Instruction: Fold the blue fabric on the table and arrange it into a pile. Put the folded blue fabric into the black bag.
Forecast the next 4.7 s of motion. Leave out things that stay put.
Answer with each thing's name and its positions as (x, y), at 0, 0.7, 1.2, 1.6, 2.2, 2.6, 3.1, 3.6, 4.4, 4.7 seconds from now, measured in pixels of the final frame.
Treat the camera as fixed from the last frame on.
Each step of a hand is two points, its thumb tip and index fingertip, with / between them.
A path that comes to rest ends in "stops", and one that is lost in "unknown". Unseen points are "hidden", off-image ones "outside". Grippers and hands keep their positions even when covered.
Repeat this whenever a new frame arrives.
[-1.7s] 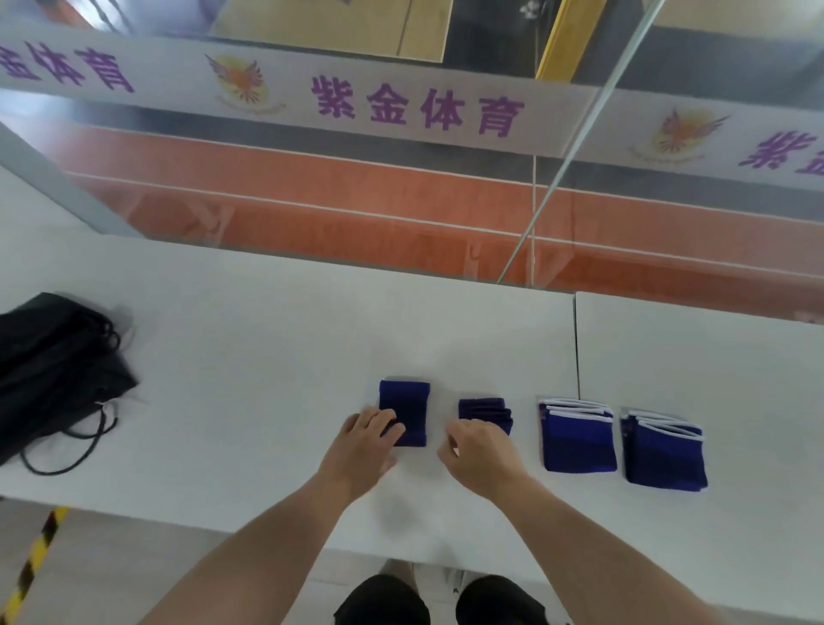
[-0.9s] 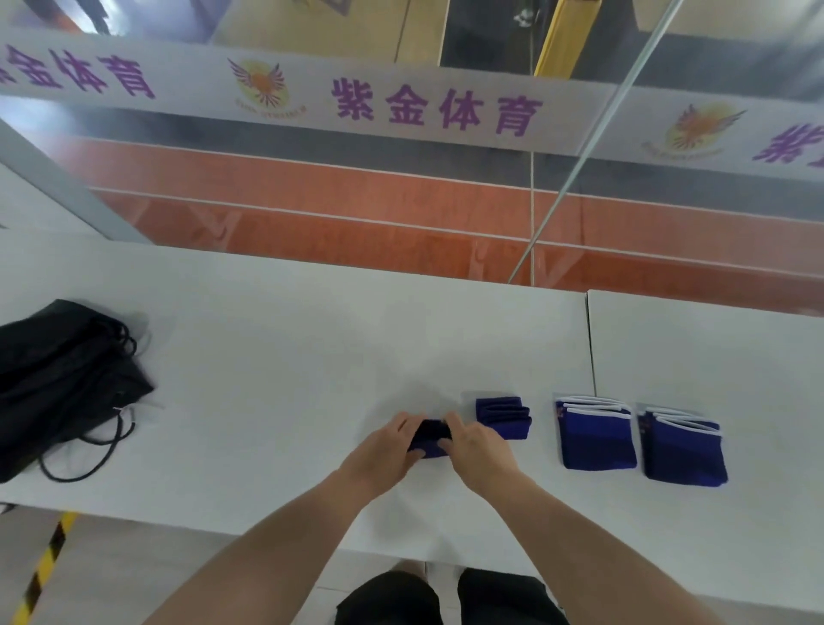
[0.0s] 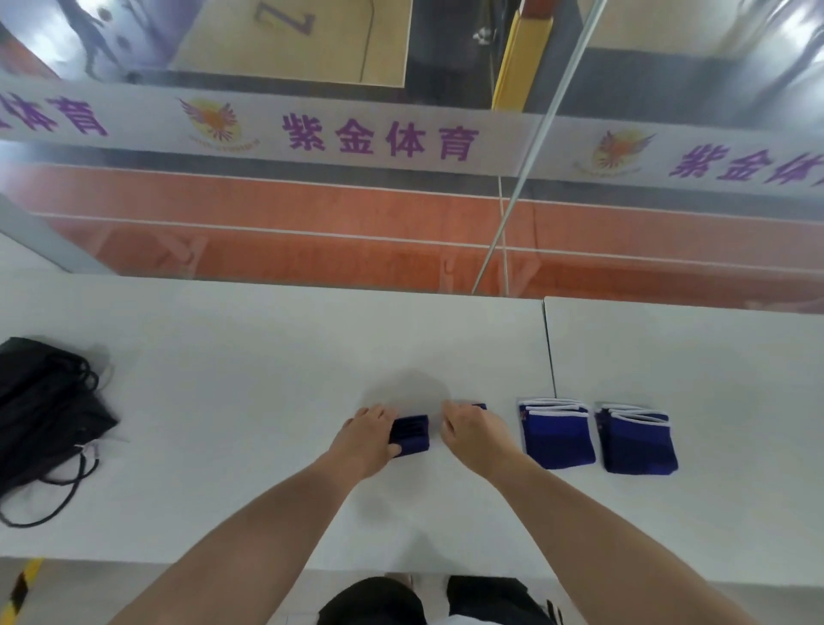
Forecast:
small dark blue fabric band: (408, 434) (432, 420) (472, 417) (467, 418) (472, 416) (460, 432) (411, 412) (186, 436) outside outside
small dark blue fabric band: (479, 407) (468, 421) (486, 419) (483, 415) (481, 416) (467, 434) hidden hidden hidden hidden
black drawstring bag: (45, 410) (45, 410) (45, 410) (45, 410) (45, 410) (45, 410) (45, 410) (45, 410) (66, 416) (89, 423)
left hand: (399, 442)/(395, 416) (418, 436)/(419, 415) (477, 447)/(465, 415) (461, 418)/(452, 400) (465, 417)/(459, 396) (457, 435)/(441, 420) (408, 417)/(406, 418) (166, 448)/(182, 453) outside outside
right hand: (449, 414)/(452, 420) (487, 414)/(481, 431) (482, 407)/(483, 416) (480, 413)/(484, 422) (479, 410)/(492, 407) (468, 427)/(472, 409) (422, 400)/(413, 405) (181, 439)/(188, 433) outside outside

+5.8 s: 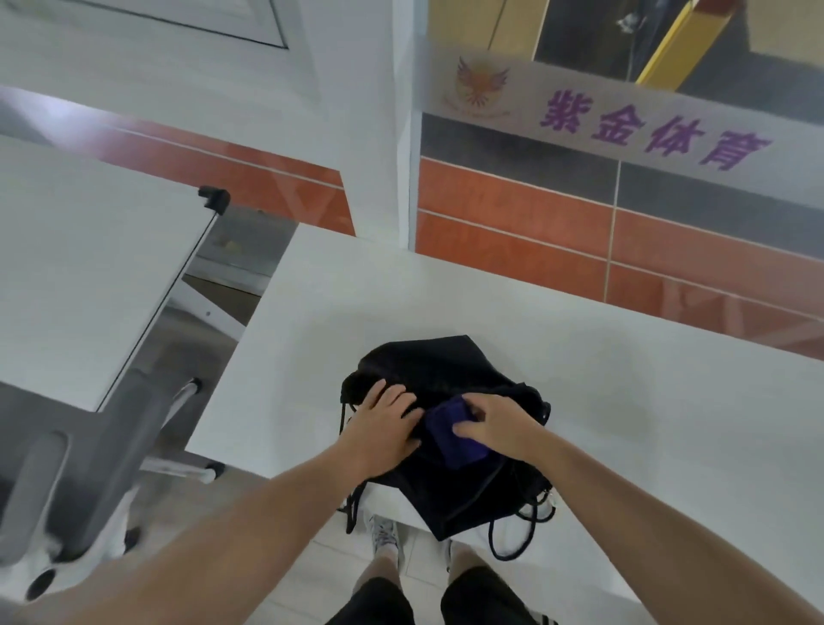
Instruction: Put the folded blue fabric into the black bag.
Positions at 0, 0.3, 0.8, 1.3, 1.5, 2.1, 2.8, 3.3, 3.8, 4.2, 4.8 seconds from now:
small dark blue fabric band: (455, 430) (435, 412) (426, 428) (438, 436) (432, 426) (428, 427) (398, 434) (382, 414) (387, 408) (392, 404) (398, 397)
black drawstring bag: (445, 432) (445, 435) (430, 444) (439, 443) (438, 429) (448, 429) (427, 430) (415, 427) (408, 413) stops
left hand: (415, 440)/(412, 417) (407, 470)/(410, 451) (418, 458)/(418, 410) (427, 458)/(447, 421) (425, 455)/(441, 418) (401, 447)/(410, 407) (359, 356)/(364, 360) (356, 432)/(332, 424) (316, 449)/(319, 462) (326, 394)/(309, 382) (393, 419)/(406, 389)
right hand: (456, 429)/(454, 416) (438, 409)/(439, 402) (423, 425)/(433, 421) (463, 422)/(447, 385) (462, 412)/(457, 368) (441, 420)/(437, 407) (418, 473)/(400, 441) (398, 469)/(366, 433) (377, 422)/(361, 396) (378, 432)/(361, 395) (441, 398)/(424, 376)

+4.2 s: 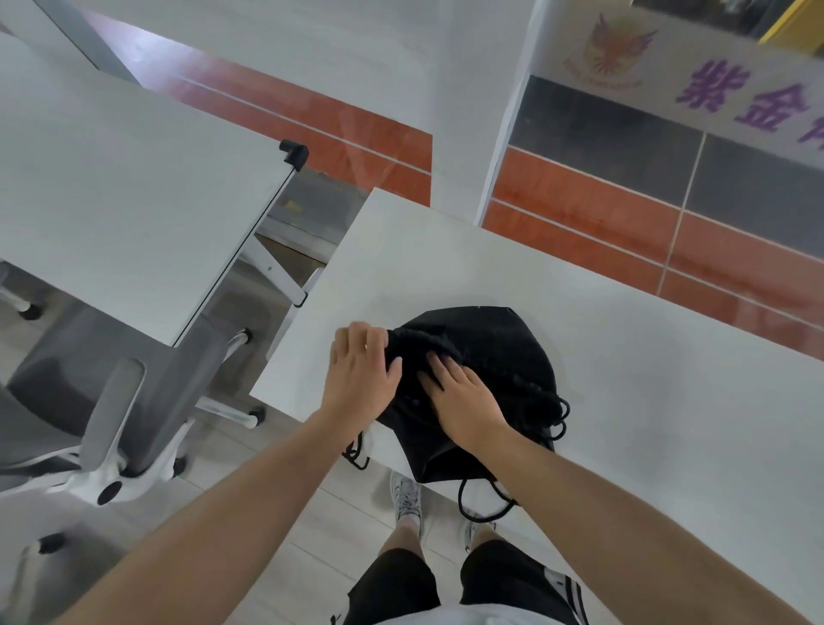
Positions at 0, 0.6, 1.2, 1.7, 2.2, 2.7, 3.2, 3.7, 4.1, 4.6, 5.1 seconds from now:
small dark blue fabric band: (450, 381) (456, 375) (439, 368) (427, 360) stops
black drawstring bag: (469, 390) (465, 394) (466, 393) (456, 379) stops
left hand: (394, 361)/(380, 347) (452, 396)/(468, 368) (436, 396)/(442, 376) (578, 422)/(577, 407) outside outside outside outside outside outside outside
right hand: (436, 407)/(423, 368) (501, 383)/(485, 359) (503, 384)/(490, 359) (687, 450)/(686, 462) outside outside outside outside outside outside outside

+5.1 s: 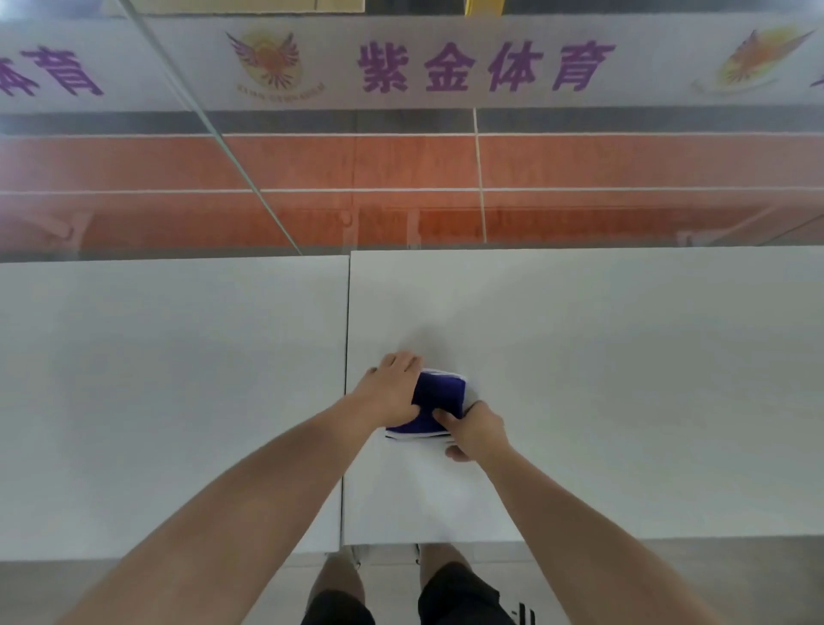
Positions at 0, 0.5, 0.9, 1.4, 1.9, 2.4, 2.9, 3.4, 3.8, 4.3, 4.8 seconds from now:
folded blue fabric with white trim: (427, 403) (337, 440) outside outside outside outside outside outside outside outside outside
folded blue fabric with white trim: (435, 407) (348, 436) hidden hidden hidden hidden hidden hidden hidden hidden hidden
left hand: (414, 406)/(417, 362) (340, 450)/(327, 426) outside outside outside outside outside outside outside outside outside
right hand: (436, 410)/(461, 418) (350, 427)/(358, 421) outside outside outside outside outside outside outside outside outside

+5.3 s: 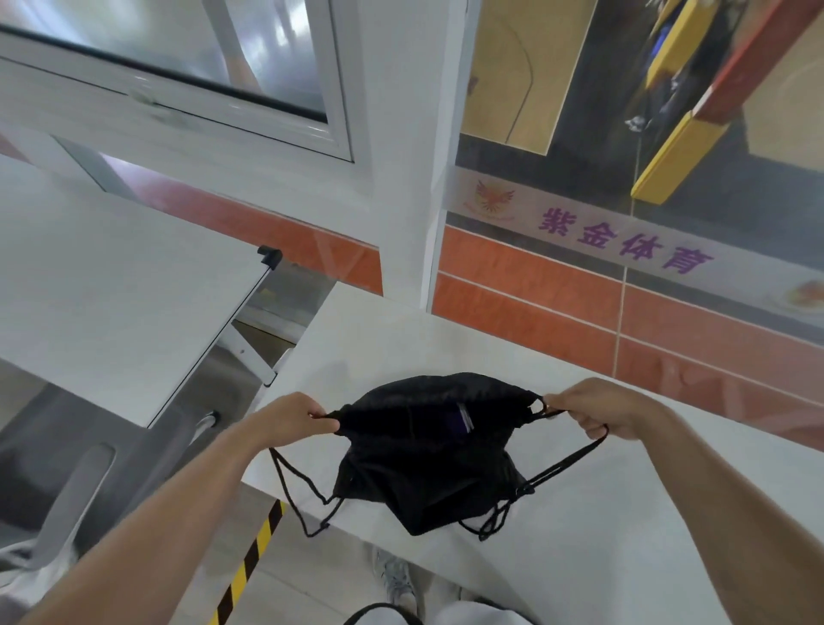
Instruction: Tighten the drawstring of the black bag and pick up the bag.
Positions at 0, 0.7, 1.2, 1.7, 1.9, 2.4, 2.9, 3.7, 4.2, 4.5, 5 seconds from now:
black drawstring bag: (431, 451) (444, 455) (449, 448) (450, 445) (450, 458) (453, 456) (458, 454) (438, 434) (563, 536) outside hidden
left hand: (338, 420)/(316, 437) (292, 413)/(291, 432) (381, 412)/(377, 429) (354, 369)/(341, 397) (343, 410)/(329, 430) (439, 386)/(419, 414) (385, 384)/(375, 409) (465, 366)/(459, 355) (634, 531)/(638, 521) outside unknown
right hand: (544, 400)/(550, 424) (624, 407)/(630, 426) (525, 411)/(533, 429) (575, 369)/(599, 391) (596, 428)/(621, 453) (508, 387)/(528, 419) (555, 381)/(586, 411) (482, 380)/(486, 389) (640, 571)/(703, 523) outside unknown

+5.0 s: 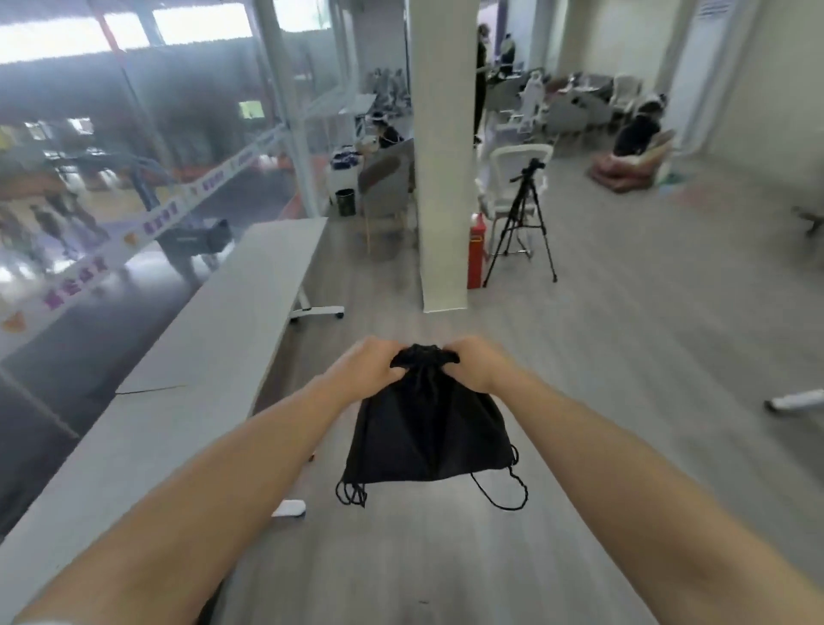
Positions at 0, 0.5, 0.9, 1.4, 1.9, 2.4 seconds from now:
black drawstring bag: (429, 421) (657, 339) (823, 315) outside outside outside
left hand: (403, 369)/(406, 366) (646, 295)/(654, 291) (822, 275)/(815, 274) outside outside outside
right hand: (444, 364)/(444, 366) (701, 303)/(703, 308) outside outside outside outside

